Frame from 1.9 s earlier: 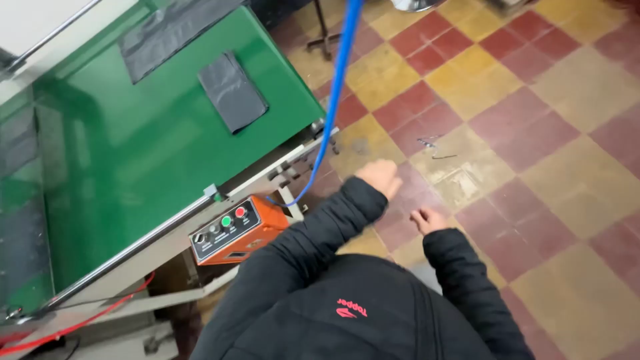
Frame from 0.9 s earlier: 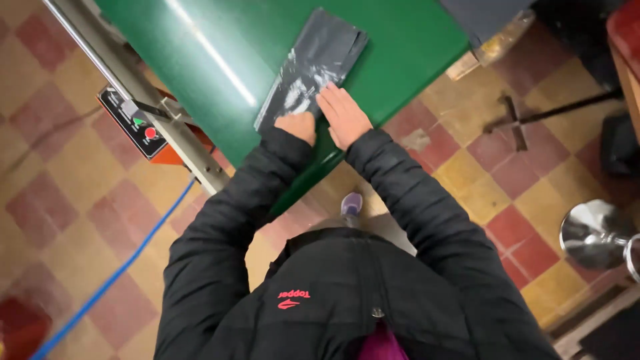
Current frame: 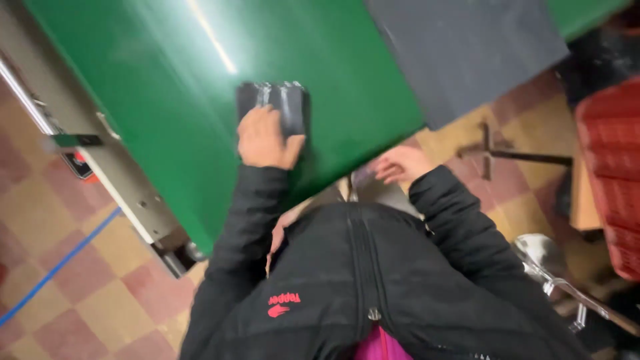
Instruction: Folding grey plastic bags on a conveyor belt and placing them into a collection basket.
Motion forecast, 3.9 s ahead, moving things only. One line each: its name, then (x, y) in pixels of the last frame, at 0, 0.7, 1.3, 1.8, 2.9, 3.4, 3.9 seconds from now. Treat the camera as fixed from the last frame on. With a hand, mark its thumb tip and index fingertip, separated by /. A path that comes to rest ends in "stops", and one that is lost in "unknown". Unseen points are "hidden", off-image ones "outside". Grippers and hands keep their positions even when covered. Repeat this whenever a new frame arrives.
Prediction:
grey plastic bag: (274, 112) (271, 116) (271, 116) (271, 116) (271, 116) (271, 116) (289, 133)
grey plastic bag: (465, 52) outside outside outside outside outside (292, 94)
left hand: (301, 135)/(277, 112) (445, 19)/(439, 15) outside outside outside outside (256, 103)/(231, 110)
right hand: (393, 151)/(384, 156) outside outside outside (479, 7)/(474, 14) outside (296, 117)/(294, 101)

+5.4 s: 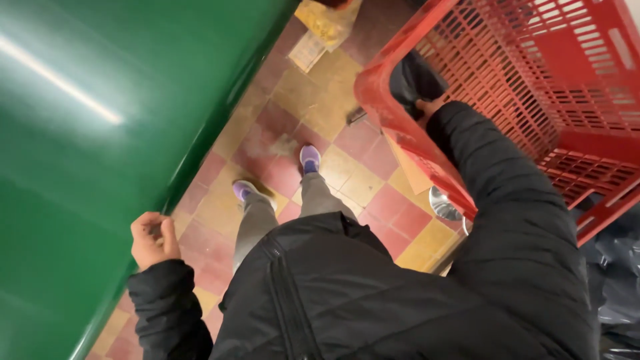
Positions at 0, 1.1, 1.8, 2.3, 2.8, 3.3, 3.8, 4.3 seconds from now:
grey plastic bag: hidden outside (19, 241) (23, 184) outside outside (38, 220) (66, 191)
left hand: (167, 217)/(155, 215) (154, 264)/(96, 258) (38, 308)/(29, 301) outside outside (27, 273)/outside (71, 249)/(80, 245) (58, 201)/(56, 215)
right hand: (420, 95)/(427, 90) (174, 239)/(122, 222) (86, 210)/(83, 206) outside outside (57, 209)/(48, 213) (120, 238)/(96, 240) (125, 182)/(112, 180)

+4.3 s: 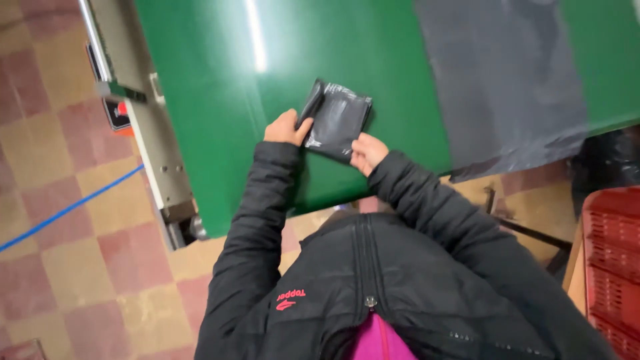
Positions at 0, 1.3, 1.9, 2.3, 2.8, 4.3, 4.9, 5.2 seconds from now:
grey plastic bag: (500, 85) (488, 34) (464, 51) (468, 51) (478, 77) (524, 88) (340, 117) (346, 125)
left hand: (310, 119)/(293, 125) (449, 6)/(443, 10) (414, 17)/(402, 21) (439, 24)/(437, 7) (395, 77)/(412, 70) (508, 83)/(498, 79) (320, 119)/(302, 107) (331, 119)/(311, 104)
right hand: (352, 141)/(342, 132) outside outside (486, 4)/outside (533, 89)/(530, 82) (534, 115)/(540, 111) (351, 134)/(358, 113) (352, 137)/(370, 106)

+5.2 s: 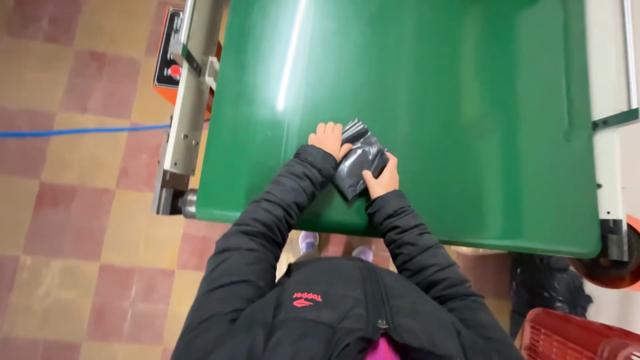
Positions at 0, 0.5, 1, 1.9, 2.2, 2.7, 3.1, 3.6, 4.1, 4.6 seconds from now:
grey plastic bag: (359, 160) (432, 228) outside (619, 345) (619, 345) (619, 345) hidden hidden hidden hidden
grey plastic bag: hidden hidden hidden hidden hidden hidden (545, 190) (545, 190) (563, 164) (492, 130)
red plastic basket: (595, 345) (595, 345) (595, 345) outside outside outside (628, 359) stops
left hand: (352, 148)/(342, 129) (451, 223)/(459, 213) (574, 341)/(605, 331) (456, 323)/(460, 319) (458, 329)/(462, 321) (471, 355)/(481, 348) (408, 284)/(419, 265) (448, 241)/(462, 229) (468, 210)/(465, 206) (434, 91)/(425, 90)
right hand: (365, 169)/(388, 151) (459, 235)/(481, 213) outside outside outside outside (435, 296)/(452, 275) (489, 244)/(514, 227) (555, 236)/(552, 226) (513, 111)/(513, 100)

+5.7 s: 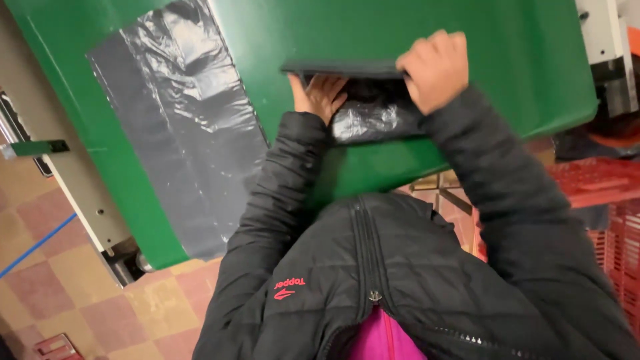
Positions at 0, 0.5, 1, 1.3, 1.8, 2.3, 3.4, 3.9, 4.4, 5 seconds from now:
grey plastic bag: (368, 100) (373, 111) (407, 105) (413, 110) (423, 98) stops
grey plastic bag: (182, 125) (182, 125) (182, 125) (182, 125) (234, 175) (217, 173) (224, 125) (220, 156) (218, 165) (270, 151)
left hand: (290, 68)/(333, 61) (331, 153)/(331, 138) (369, 88)/(364, 109) (383, 103)/(371, 99) (212, 242)/(208, 250) (190, 271)/(189, 269) (135, 130)/(107, 119) (132, 180)/(165, 158) (190, 209)/(186, 209) (226, 160)/(226, 166)
right hand: (403, 74)/(404, 67) (402, 140)/(397, 123) (409, 149)/(409, 142) (417, 140)/(419, 126) (304, 225)/(283, 217) (265, 229)/(249, 226) (219, 71)/(213, 50) (223, 179)/(208, 179) (222, 206)/(201, 195) (281, 178)/(277, 168)

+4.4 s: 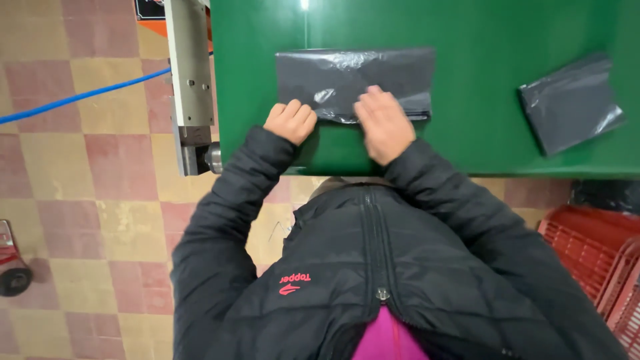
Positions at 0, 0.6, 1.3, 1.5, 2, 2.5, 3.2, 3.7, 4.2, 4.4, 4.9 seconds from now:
grey plastic bag: (571, 104) (571, 104) (571, 104) (596, 109) hidden hidden hidden hidden hidden hidden hidden
grey plastic bag: (355, 85) (407, 96) (590, 102) (632, 108) (629, 112) outside (609, 332) (635, 314) stops
left hand: (312, 119)/(309, 117) (369, 83)/(356, 92) (527, 85)/(526, 77) (580, 64)/(567, 55) (579, 89)/(593, 49) outside (559, 202)/(527, 213) (490, 190)/(481, 191) (410, 148)/(400, 156) (408, 151)/(393, 155) (515, 189)/(556, 169)
right hand: (368, 125)/(358, 103) (402, 127)/(400, 116) (551, 121)/(570, 111) (619, 118)/outside (599, 118)/outside outside (588, 340)/(596, 342) (634, 318)/(632, 328) (594, 160)/(599, 157) (580, 153)/(573, 158) (589, 195)/(564, 187)

